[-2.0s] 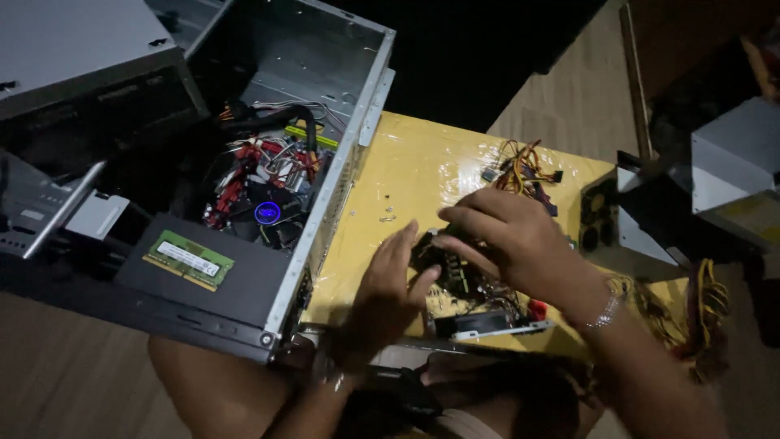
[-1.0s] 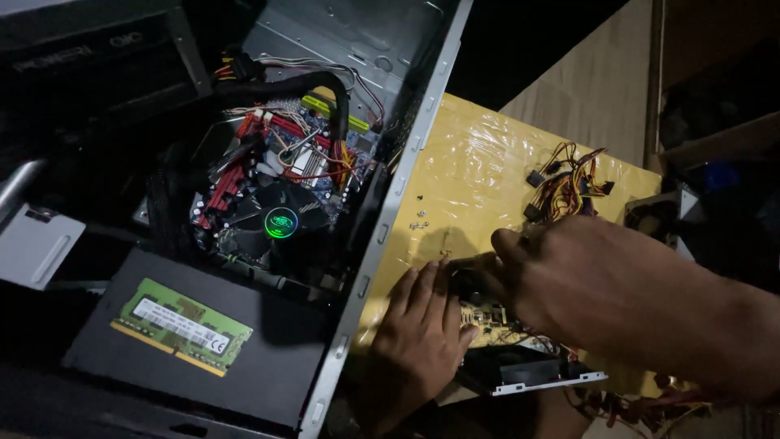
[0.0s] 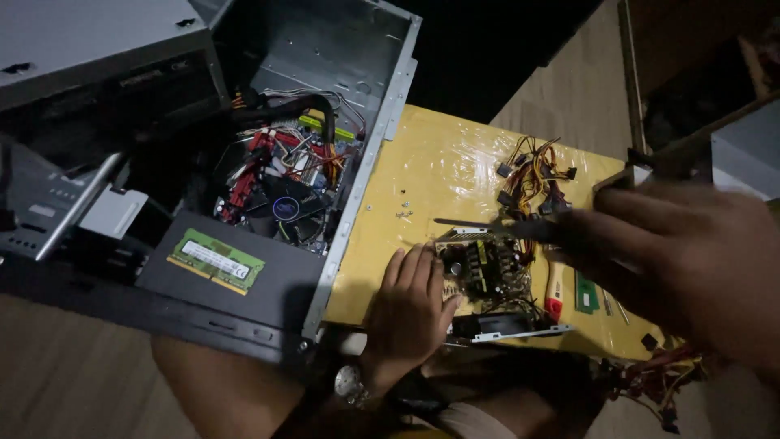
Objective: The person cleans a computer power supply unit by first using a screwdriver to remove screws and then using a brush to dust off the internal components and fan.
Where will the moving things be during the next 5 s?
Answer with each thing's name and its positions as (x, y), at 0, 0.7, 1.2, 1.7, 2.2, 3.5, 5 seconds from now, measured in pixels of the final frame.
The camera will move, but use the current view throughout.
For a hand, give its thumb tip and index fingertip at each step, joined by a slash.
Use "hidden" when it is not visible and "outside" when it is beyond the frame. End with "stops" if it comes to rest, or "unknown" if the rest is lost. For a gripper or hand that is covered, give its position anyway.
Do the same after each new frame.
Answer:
green-handled screwdriver: (524, 229) (570, 309) (548, 310) (571, 317) (632, 364) (584, 400) (614, 394)
left hand: (464, 300)/(441, 263) (414, 250)/(406, 236) (420, 217)/(418, 212) (434, 230)/(433, 219) (440, 310)/(441, 307) (589, 328)/(588, 319) (553, 361)/(552, 347)
right hand: (559, 263)/(566, 222) (577, 332)/(579, 319) (554, 335)/(561, 317) (581, 342)/(579, 326) (643, 387)/(647, 372) (624, 400)/(598, 393) outside/(650, 398)

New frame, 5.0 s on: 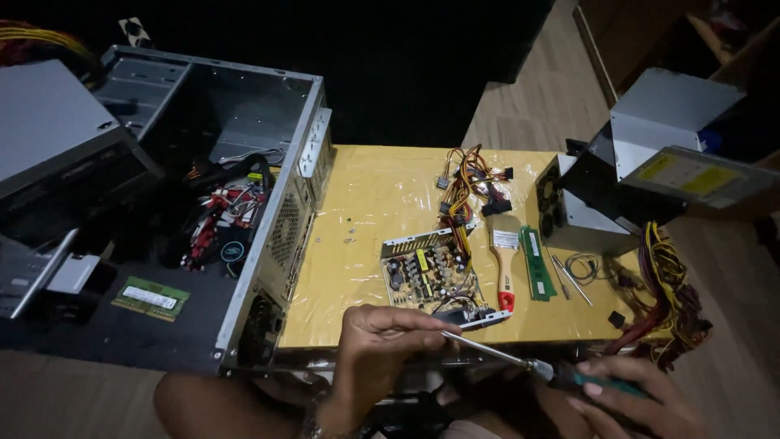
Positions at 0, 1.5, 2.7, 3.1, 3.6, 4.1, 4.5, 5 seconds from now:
open power supply unit with fan and cables: (433, 280) (437, 293) (441, 294) (443, 260) (453, 261) (457, 263) (449, 270) (442, 275)
green-handled screwdriver: (548, 371) (578, 319) (535, 282) (524, 258) (554, 238) hidden hidden hidden
left hand: (447, 340)/(445, 327) (450, 298)/(459, 292) (448, 299)/(458, 291) (496, 276)/(492, 251) (521, 266)/(537, 237) (535, 275)/(534, 237) (530, 278)/(532, 241) (497, 270)/(529, 240)
right hand: (580, 415)/(579, 368) (660, 292)/(619, 293) (592, 284)/(574, 274) (533, 286)/(535, 255) (568, 263)/(538, 224) (528, 275)/(533, 237) (521, 267)/(530, 232) (521, 258)/(528, 229)

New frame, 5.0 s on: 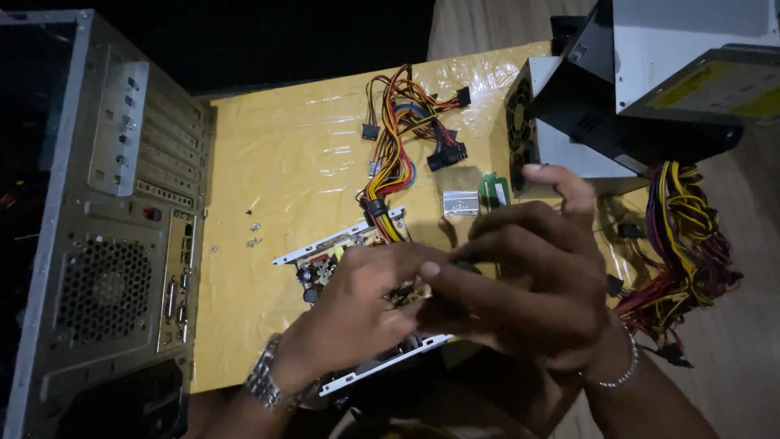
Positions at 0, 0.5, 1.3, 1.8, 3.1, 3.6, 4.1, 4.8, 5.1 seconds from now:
open power supply unit with fan and cables: (360, 293) (361, 292) (357, 284) (358, 285) (370, 300) (360, 316) (334, 339) (301, 356) (298, 325)
green-handled screwdriver: hidden (447, 290) hidden hidden (474, 295) (503, 330) (481, 256) (433, 252) (450, 291)
left hand: (414, 303)/(455, 256) (440, 317)/(464, 269) (444, 319)/(467, 272) (467, 368)/(454, 259) (426, 367)/(407, 318) (383, 391)/(371, 374) (331, 417)/(322, 378) (380, 431)/(256, 372) (305, 383)/(249, 319)
right hand: (422, 320)/(429, 275) (417, 316)/(428, 271) (429, 343)/(430, 292) (449, 353)/(425, 311) (473, 334)/(464, 291) (506, 407)/(524, 364) (498, 324)/(490, 299) (415, 297)/(413, 274) (390, 289)/(378, 273)

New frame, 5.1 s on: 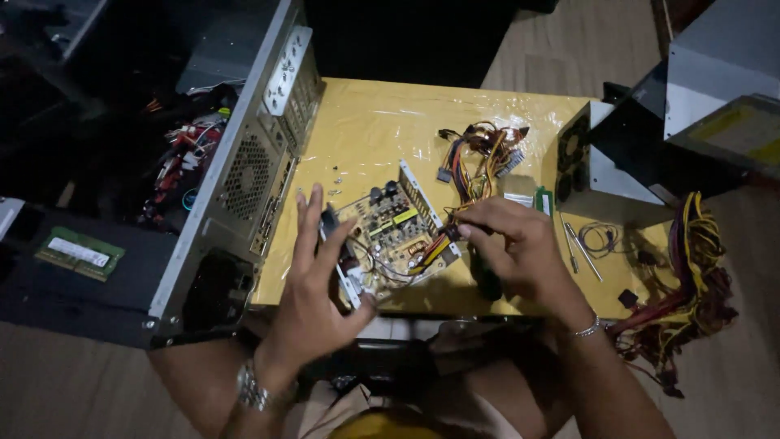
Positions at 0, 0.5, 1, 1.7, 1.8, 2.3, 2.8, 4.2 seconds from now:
open power supply unit with fan and cables: (388, 238) (386, 226) (390, 221) (405, 222) (404, 223) (398, 226) stops
left hand: (375, 293)/(358, 218) (448, 260)/(446, 245) (442, 246)/(441, 233) (453, 242)/(451, 237) (451, 242)/(450, 236) stops
right hand: (462, 231)/(455, 216) (459, 247)/(452, 226) (456, 240)/(459, 233) (476, 242)/(467, 238) (475, 243)/(471, 240) (459, 246)/(467, 239) (469, 239)/(454, 233) (469, 240)/(463, 242)

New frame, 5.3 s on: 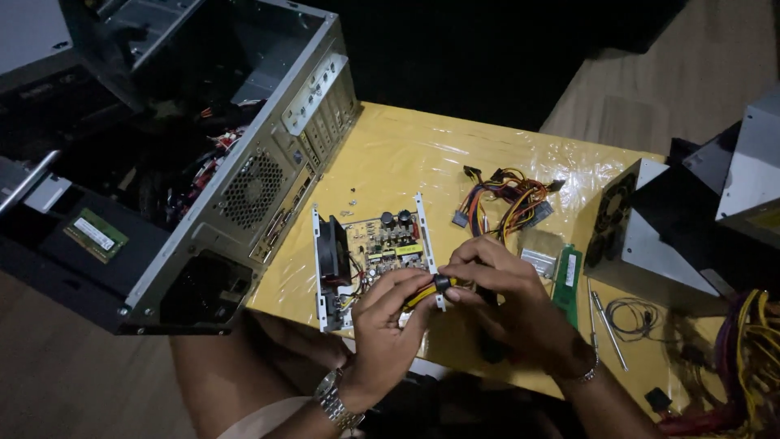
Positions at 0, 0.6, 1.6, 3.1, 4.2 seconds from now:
open power supply unit with fan and cables: (375, 262) (373, 262) (374, 261) (371, 260) (353, 277)
left hand: (436, 293)/(434, 274) (433, 295)/(430, 273) (433, 295)/(429, 276) (433, 286)/(435, 276) (399, 330)/(402, 299)
right hand: (445, 294)/(435, 272) (448, 289)/(437, 271) (444, 289)/(441, 276) (440, 292)/(440, 294) (462, 340)/(456, 326)

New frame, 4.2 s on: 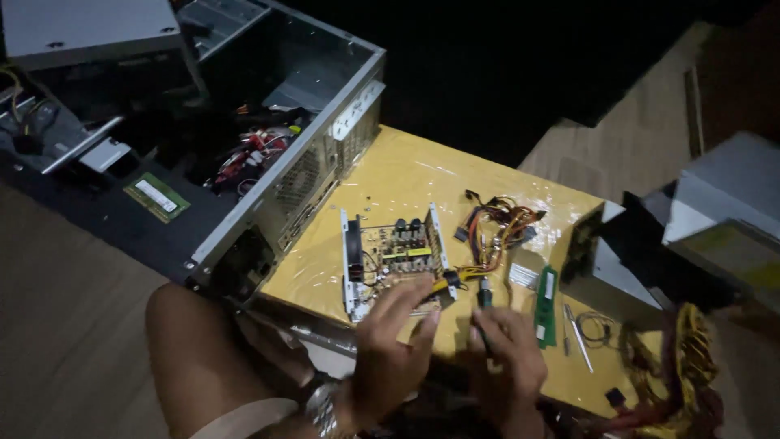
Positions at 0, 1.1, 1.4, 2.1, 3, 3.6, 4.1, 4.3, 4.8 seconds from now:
open power supply unit with fan and cables: (395, 262) (395, 264) (411, 275) (423, 275) (426, 248) (416, 245) (421, 246) (419, 249) (430, 248)
paintbrush with red-tipped wooden handle: (523, 283) (523, 283) (523, 283) (523, 283) (524, 302) (514, 365) (548, 390) (543, 375) (419, 363)
left hand: (434, 308)/(434, 284) (354, 301)/(349, 272) (376, 321)/(372, 286) (381, 290)/(380, 269) (392, 204)/(410, 201) (387, 204)/(408, 210) (390, 212)/(413, 214) (395, 232)/(418, 229) (407, 255)/(425, 242)
right hand: (477, 325)/(474, 313) (474, 317)/(471, 309) (440, 337)/(441, 324) (536, 351)/(547, 337) (526, 353)/(523, 337) (521, 350)/(548, 338) (512, 374)/(534, 359) (506, 339)/(524, 313) (512, 297)/(520, 280)

